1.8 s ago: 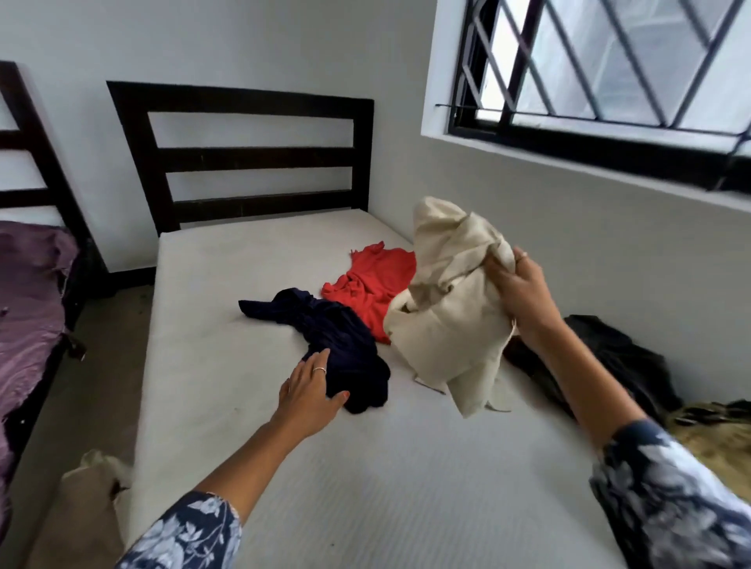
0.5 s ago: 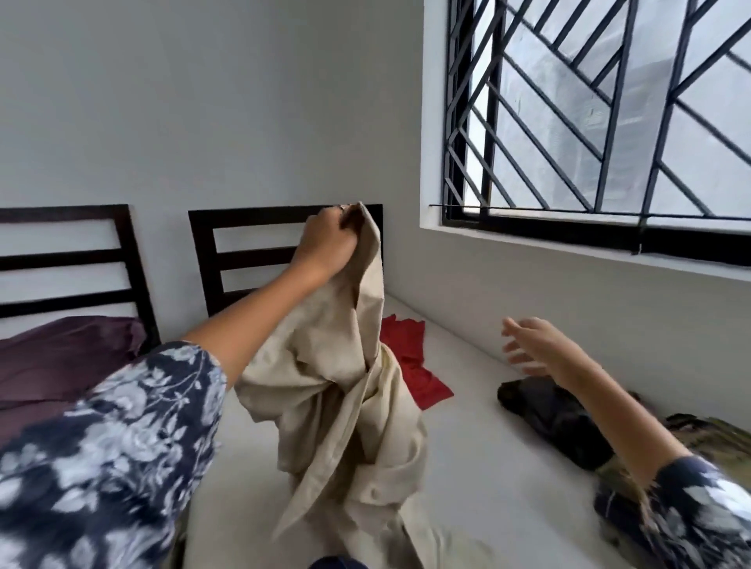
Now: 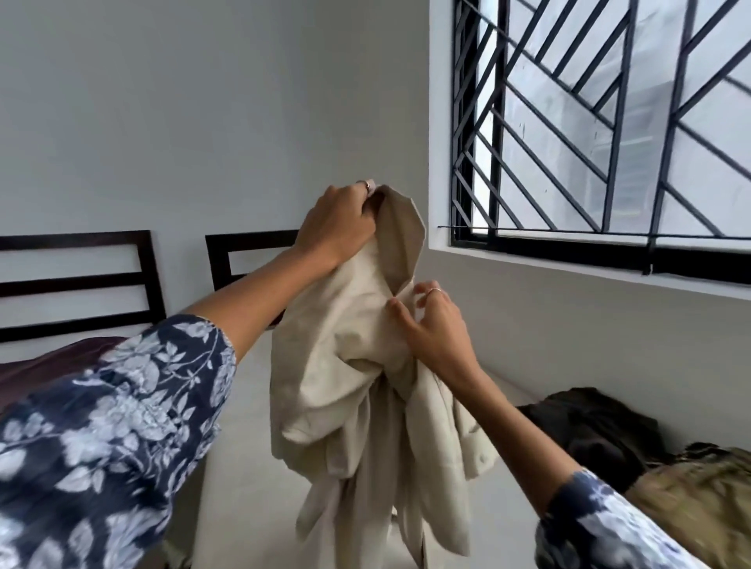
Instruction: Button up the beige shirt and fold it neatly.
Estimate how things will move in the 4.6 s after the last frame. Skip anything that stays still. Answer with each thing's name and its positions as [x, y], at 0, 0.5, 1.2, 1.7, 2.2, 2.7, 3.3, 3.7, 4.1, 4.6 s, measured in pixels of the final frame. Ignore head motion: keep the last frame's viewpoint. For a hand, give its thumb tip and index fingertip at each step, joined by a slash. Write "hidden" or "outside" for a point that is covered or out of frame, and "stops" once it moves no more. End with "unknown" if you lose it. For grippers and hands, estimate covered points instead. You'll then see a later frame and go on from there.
beige button-up shirt: [370, 375] [358, 364] [436, 324] [484, 345] [433, 361] [450, 341] [422, 311] [397, 347] [399, 367] [423, 345]
left hand: [370, 195]/[371, 211] [372, 167]/[364, 185] [428, 135]/[412, 131] [480, 232]/[486, 253] [416, 148]/[439, 132] [372, 233]/[371, 240] [295, 104]/[313, 101] [350, 201]/[306, 198] [320, 173]/[290, 175] [378, 163]/[385, 149]
right hand: [389, 300]/[409, 295] [399, 253]/[409, 261] [444, 142]/[452, 147] [502, 142]/[494, 122] [440, 213]/[459, 173] [475, 147]/[469, 150] [474, 142]/[514, 164] [517, 167]/[526, 180] [481, 233]/[510, 250] [471, 152]/[452, 143]

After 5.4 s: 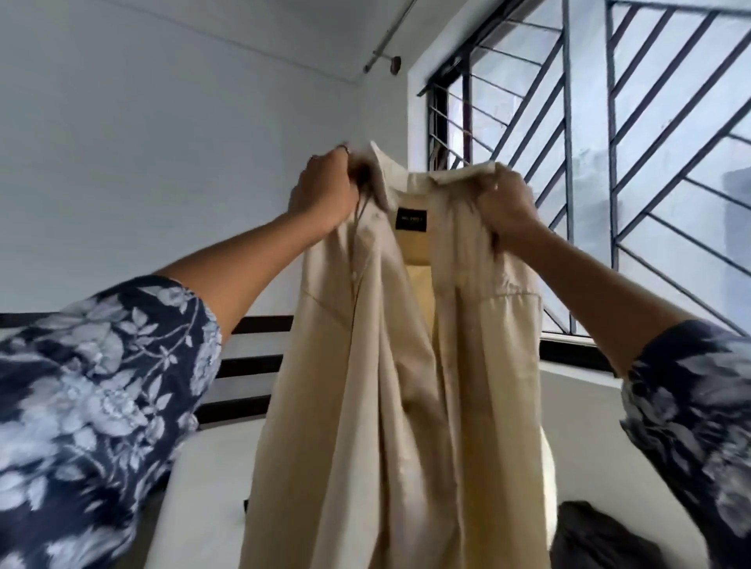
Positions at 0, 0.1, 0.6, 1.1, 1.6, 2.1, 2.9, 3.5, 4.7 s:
beige button-up shirt: [405, 375] [417, 378] [411, 345] [410, 297] [409, 244] outside outside outside outside
left hand: [347, 172]/[350, 152] [350, 174]/[359, 154] [350, 110]/[356, 115] outside outside [394, 434]/[361, 444] outside/[395, 561] outside outside
right hand: [482, 185]/[473, 174] [496, 181]/[489, 166] [525, 146]/[511, 122] [567, 36]/outside outside [482, 427]/[481, 436] outside/[466, 556] outside outside

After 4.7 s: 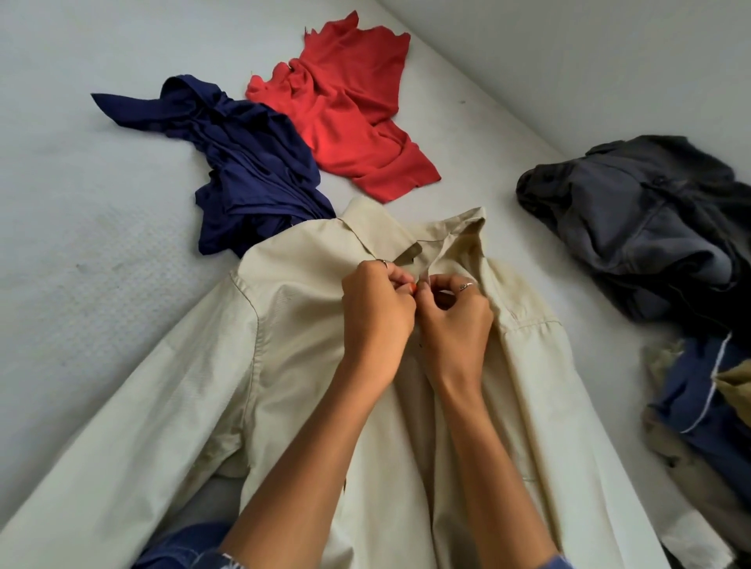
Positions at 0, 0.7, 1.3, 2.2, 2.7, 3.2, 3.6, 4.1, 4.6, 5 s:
beige button-up shirt: [393, 405] [390, 402] [394, 406] [393, 437] [386, 457] [400, 481] [401, 470] [397, 463] [397, 461] [403, 461]
left hand: [404, 283]/[412, 280] [406, 279]/[412, 272] [427, 274]/[423, 279] [390, 281]/[396, 275] [389, 335]/[390, 330] [396, 346]/[405, 344] [405, 341]/[413, 335] [407, 337]/[418, 331] [409, 329]/[413, 331] [416, 332]/[408, 332]
right hand: [422, 282]/[422, 282] [425, 291]/[413, 288] [420, 287]/[414, 288] [453, 306]/[451, 303] [414, 358]/[418, 354] [426, 345]/[421, 364] [423, 346]/[422, 356] [422, 344]/[413, 342] [417, 341]/[413, 343] [427, 343]/[433, 342]

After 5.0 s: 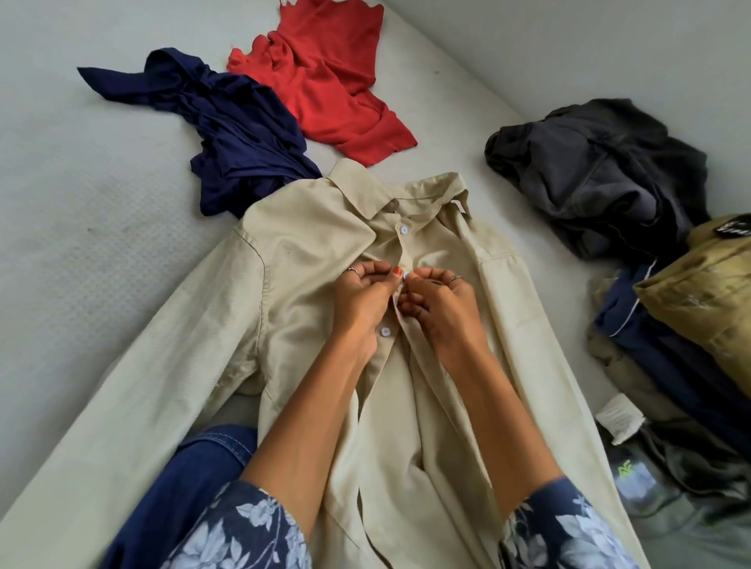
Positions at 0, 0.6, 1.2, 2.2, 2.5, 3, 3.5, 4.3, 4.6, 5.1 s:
beige button-up shirt: [393, 375] [384, 405] [393, 420] [390, 424] [395, 421] [390, 427] [390, 428] [386, 420] [392, 431] [410, 456]
left hand: [399, 272]/[392, 271] [384, 332]/[383, 329] [395, 336]/[394, 339] [407, 331]/[410, 339] [404, 336]/[416, 331] [404, 350]/[409, 349] [404, 346]/[407, 343] [398, 334]/[385, 334] [415, 330]/[408, 320] [392, 393]/[398, 397]
right hand: [409, 278]/[414, 277] [412, 342]/[414, 341] [415, 338]/[416, 348] [408, 344]/[411, 355] [471, 313]/[475, 319] [415, 350]/[416, 350] [427, 345]/[408, 348] [407, 349]/[404, 352] [435, 335]/[437, 349] [472, 426]/[480, 460]

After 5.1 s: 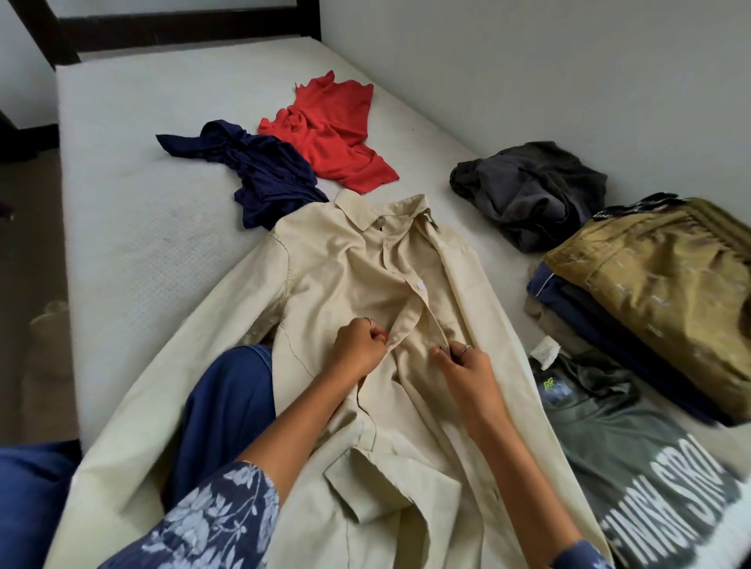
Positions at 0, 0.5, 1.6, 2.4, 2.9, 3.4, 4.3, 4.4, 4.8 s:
beige button-up shirt: [393, 375] [402, 396] [400, 402] [390, 405] [388, 402] [402, 374] [417, 397] [422, 403] [415, 427]
left hand: [380, 334]/[385, 340] [416, 344]/[418, 339] [405, 345]/[408, 337] [402, 350]/[408, 366] [395, 350]/[386, 342] [432, 272]/[435, 266] [443, 372]/[432, 359] [435, 375]/[423, 360] [417, 383]/[421, 376]
right hand: [435, 351]/[439, 369] [427, 347]/[424, 353] [418, 344]/[412, 348] [405, 363]/[405, 371] [404, 357]/[401, 360] [446, 341]/[452, 346] [449, 378]/[443, 378] [451, 380]/[446, 382] [442, 384]/[447, 389]

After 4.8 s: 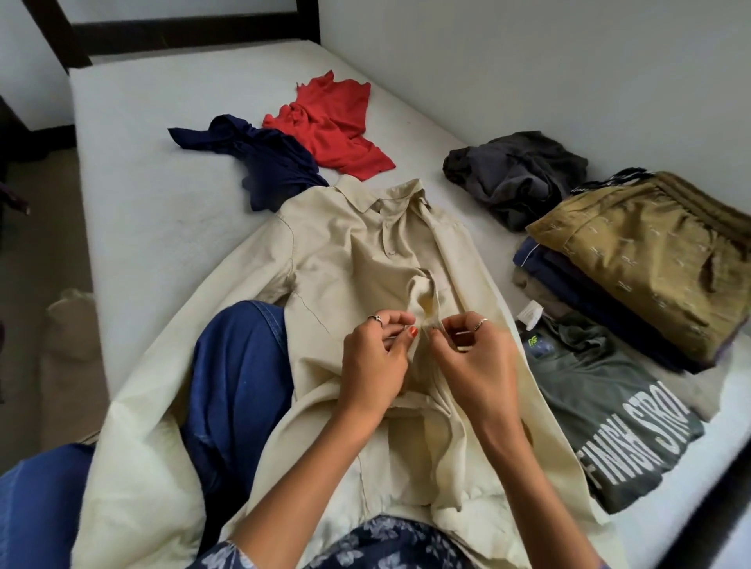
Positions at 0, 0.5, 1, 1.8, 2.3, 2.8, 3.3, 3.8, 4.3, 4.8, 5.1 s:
beige button-up shirt: [408, 364] [401, 372] [402, 365] [401, 368] [407, 348] [402, 351] [401, 363] [411, 359] [415, 367] stops
left hand: [410, 328]/[414, 320] [410, 336]/[414, 329] [417, 336]/[416, 337] [415, 329]/[423, 337] [435, 257]/[438, 259] [417, 289]/[429, 287] [415, 341]/[422, 333] [406, 319]/[409, 311] [438, 362]/[448, 348] [437, 357]/[436, 344] [444, 344]/[440, 338]
right hand: [432, 325]/[436, 329] [418, 343]/[418, 342] [430, 337]/[420, 338] [423, 339]/[419, 341] [488, 311]/[482, 282] [450, 339]/[442, 343] [444, 340]/[436, 354] [497, 321]/[497, 325] [444, 361]/[444, 364] [448, 356]/[436, 358] [435, 355]/[440, 362]

